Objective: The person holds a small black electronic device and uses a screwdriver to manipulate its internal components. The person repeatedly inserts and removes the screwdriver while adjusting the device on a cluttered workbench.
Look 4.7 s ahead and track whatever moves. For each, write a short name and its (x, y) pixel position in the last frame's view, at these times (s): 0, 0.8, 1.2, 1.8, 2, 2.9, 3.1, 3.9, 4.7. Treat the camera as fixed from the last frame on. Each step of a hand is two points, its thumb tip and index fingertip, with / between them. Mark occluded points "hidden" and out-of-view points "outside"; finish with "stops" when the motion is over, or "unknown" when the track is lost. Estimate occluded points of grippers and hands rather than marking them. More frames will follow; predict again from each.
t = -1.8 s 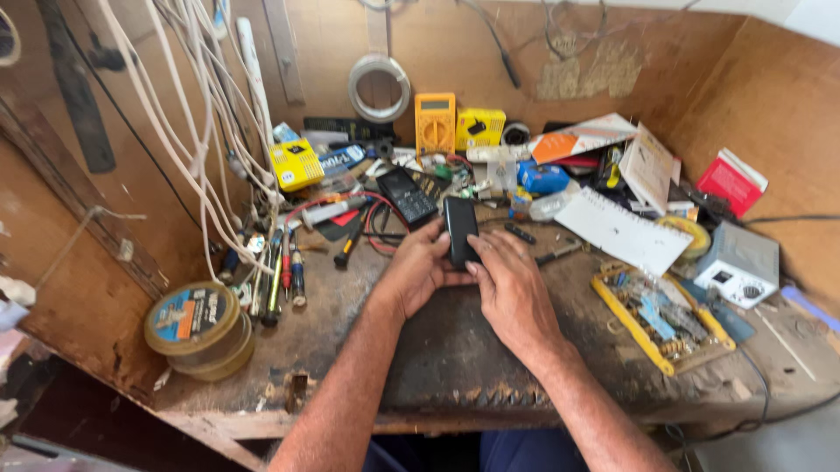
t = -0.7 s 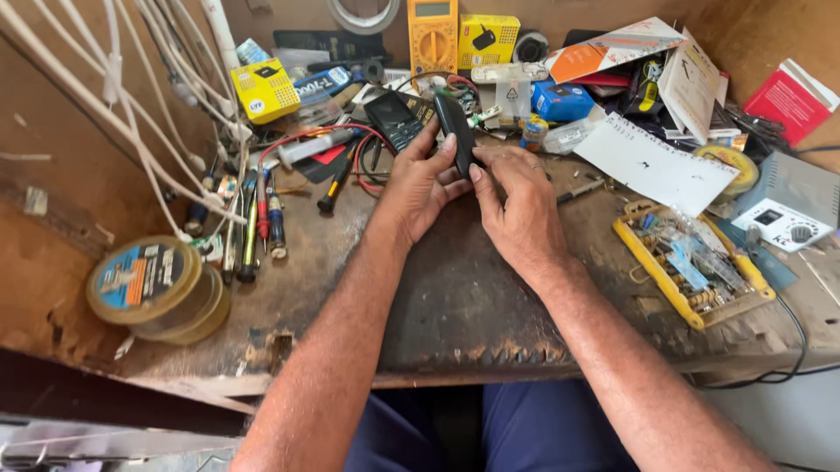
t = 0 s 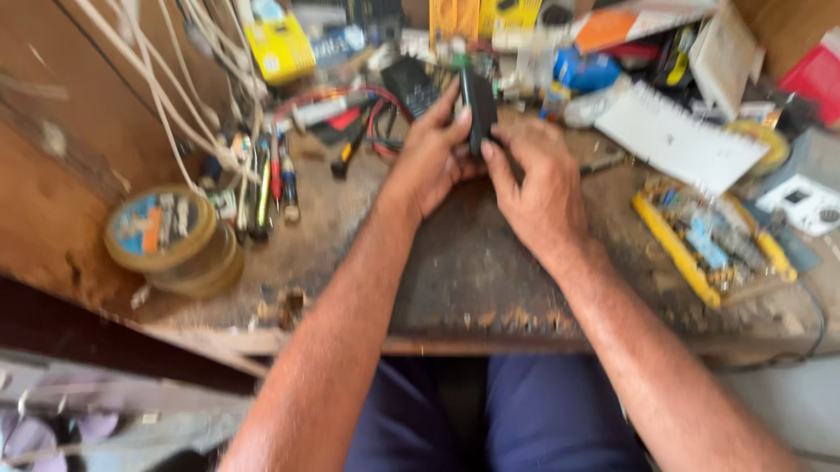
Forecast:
small black mobile phone: (475, 113) (471, 120) (469, 121) (478, 122) (482, 129) (474, 126) stops
black phone back cover: (479, 113) (475, 121) (472, 121) (481, 123) (485, 130) (478, 127) (476, 128) (536, 124) (514, 157)
left hand: (467, 112)/(461, 79) (468, 124)/(457, 89) (472, 124)/(453, 87) (479, 125)/(469, 88) (483, 137)/(470, 93) (478, 142)/(469, 92) (476, 143)/(471, 95) (466, 137)/(469, 94) (466, 144)/(468, 90)
right hand: (489, 148)/(496, 130) (490, 158)/(494, 138) (489, 160)/(492, 138) (496, 157)/(496, 107) (504, 162)/(500, 107) (487, 164)/(496, 131) (489, 160)/(493, 133) (573, 132)/(569, 121) (549, 142)/(548, 130)

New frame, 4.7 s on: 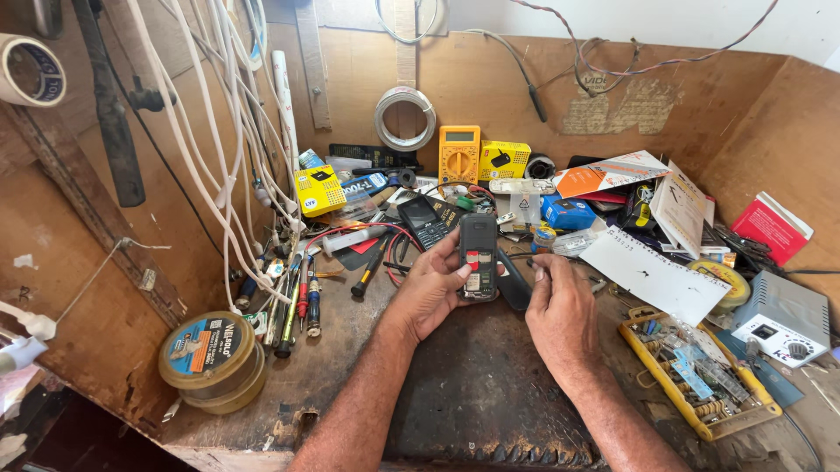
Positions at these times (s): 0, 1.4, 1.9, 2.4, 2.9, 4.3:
red SIM card: (472, 261) (483, 275) (483, 276) (470, 270) hidden (497, 280)
left hand: (471, 269)/(471, 225) (481, 283)/(482, 232) (478, 284)/(480, 234) (462, 261)/(466, 236) (464, 260)/(467, 235) (478, 269)/(479, 238)
right hand: (542, 271)/(540, 260) (507, 285)/(493, 263) (508, 292)/(490, 267) (480, 302)/(482, 255) (478, 306)/(476, 264) (491, 288)/(502, 271)

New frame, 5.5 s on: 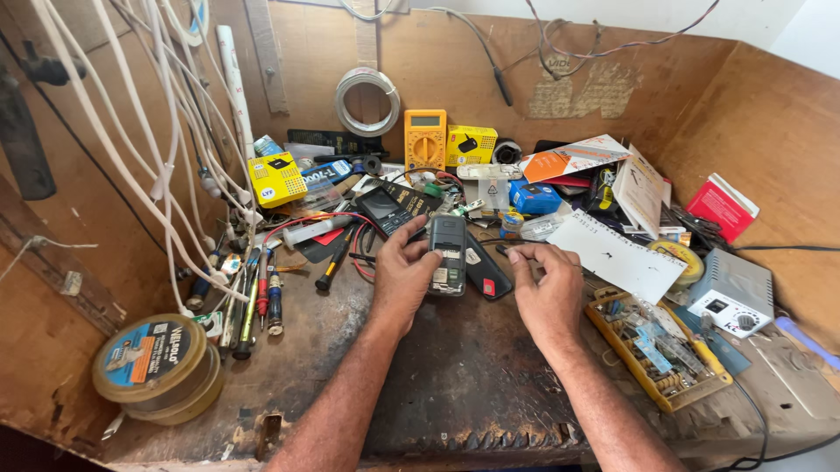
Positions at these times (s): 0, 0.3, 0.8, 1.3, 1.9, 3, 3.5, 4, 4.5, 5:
small black mobile phone: (446, 254) (458, 259) (458, 266) (454, 262) (548, 265) (528, 275) (531, 275) (530, 275) (531, 272) (419, 228)
black phone back cover: (483, 269) (483, 269) (483, 269) (483, 269) (483, 269) (483, 269) (483, 269) (483, 269) (483, 258) (483, 248)
left hand: (438, 255)/(425, 217) (455, 262)/(442, 219) (457, 268)/(450, 223) (452, 261)/(443, 219) (546, 262)/(535, 221) (524, 272)/(506, 231) (528, 273)/(513, 232) (525, 271)/(509, 230) (527, 269)/(514, 225) (412, 225)/(403, 202)
right hand: (511, 257)/(515, 256) (510, 258)/(513, 258) (545, 265)/(552, 261) (712, 310)/(738, 283) (714, 296)/(732, 290) (726, 324)/(779, 335) (725, 326)/(757, 325) (755, 343)/(769, 337) (685, 281)/(694, 278) (470, 263)/(472, 252)

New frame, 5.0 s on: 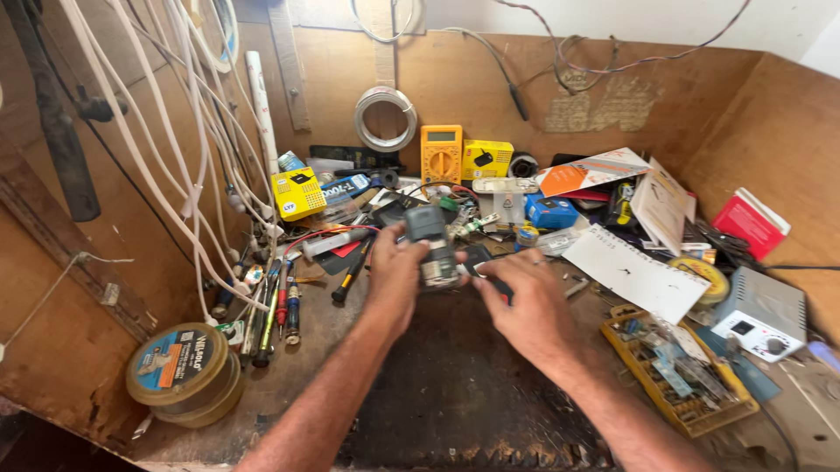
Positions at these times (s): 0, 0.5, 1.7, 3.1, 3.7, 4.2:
small black mobile phone: (432, 248) (430, 259) (437, 285) hidden (404, 208) (446, 269)
gold screwdriver with black cap: (268, 323) (268, 323) (268, 323) hidden (436, 271) (518, 259)
left hand: (425, 244)/(417, 222) (394, 228)/(428, 222) (436, 260)/(435, 241) (308, 294)/(300, 287) (428, 242)/(419, 247) (460, 232)/(465, 255)
right hand: (480, 284)/(482, 273) (492, 274)/(498, 261) (494, 282)/(503, 257) (495, 278)/(506, 266) (471, 287)/(479, 252) (510, 257)/(516, 258)

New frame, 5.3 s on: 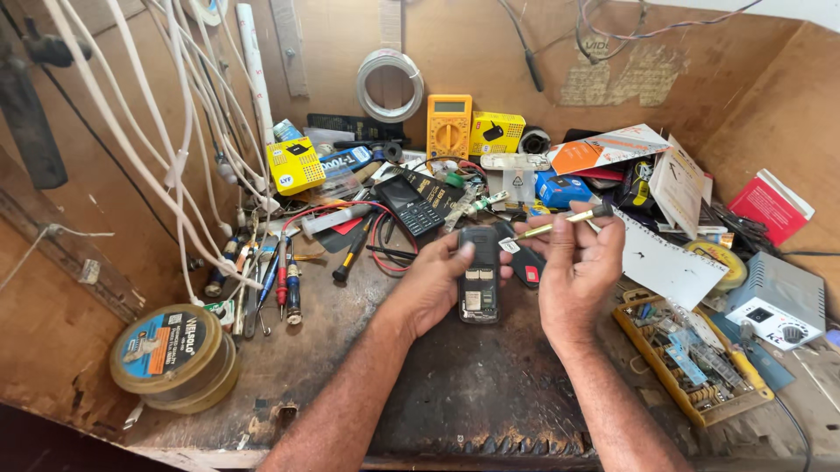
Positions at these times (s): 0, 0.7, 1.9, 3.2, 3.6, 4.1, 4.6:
gold screwdriver with black cap: (558, 224) (526, 230) (511, 237) stops
left hand: (471, 241)/(492, 232) (466, 239)/(477, 232) (469, 243)/(481, 234) (469, 244)/(481, 237) stops
right hand: (560, 219)/(573, 210) (511, 241)/(553, 192) (501, 244)/(530, 197) stops

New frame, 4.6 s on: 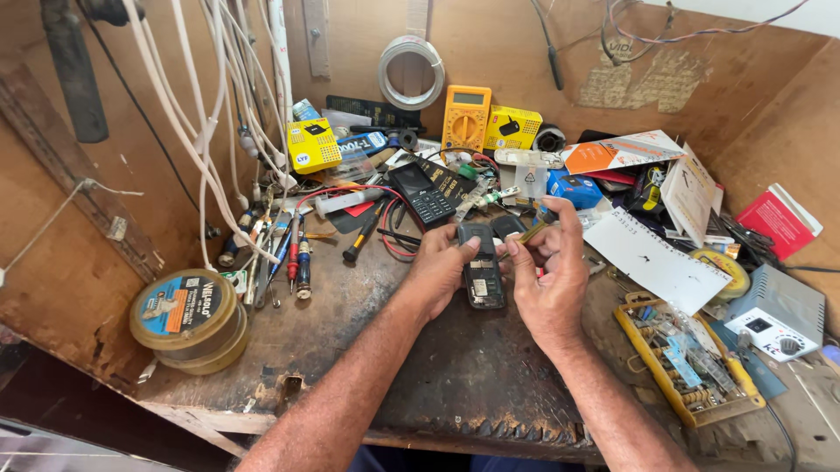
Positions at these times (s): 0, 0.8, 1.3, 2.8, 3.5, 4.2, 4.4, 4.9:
small black mobile phone: (480, 266) (480, 265) (479, 264) (450, 240) (438, 227) (444, 229) stops
gold screwdriver with black cap: (529, 235) (528, 236) (529, 232) (493, 249) (479, 240) (484, 264) (481, 264) (457, 267)
left hand: (479, 239)/(489, 234) (480, 240)/(489, 233) (478, 241)/(489, 234) (438, 207)/(466, 188) (425, 195)/(446, 172) (430, 194)/(454, 175) (434, 195)/(461, 179) (430, 200)/(458, 185)
right hand: (510, 243)/(548, 197) (510, 239)/(543, 199) (512, 243)/(547, 195) (481, 248)/(524, 213) (470, 241)/(507, 209) (474, 261)/(492, 259) (472, 265)/(477, 264) (459, 275)/(457, 263)

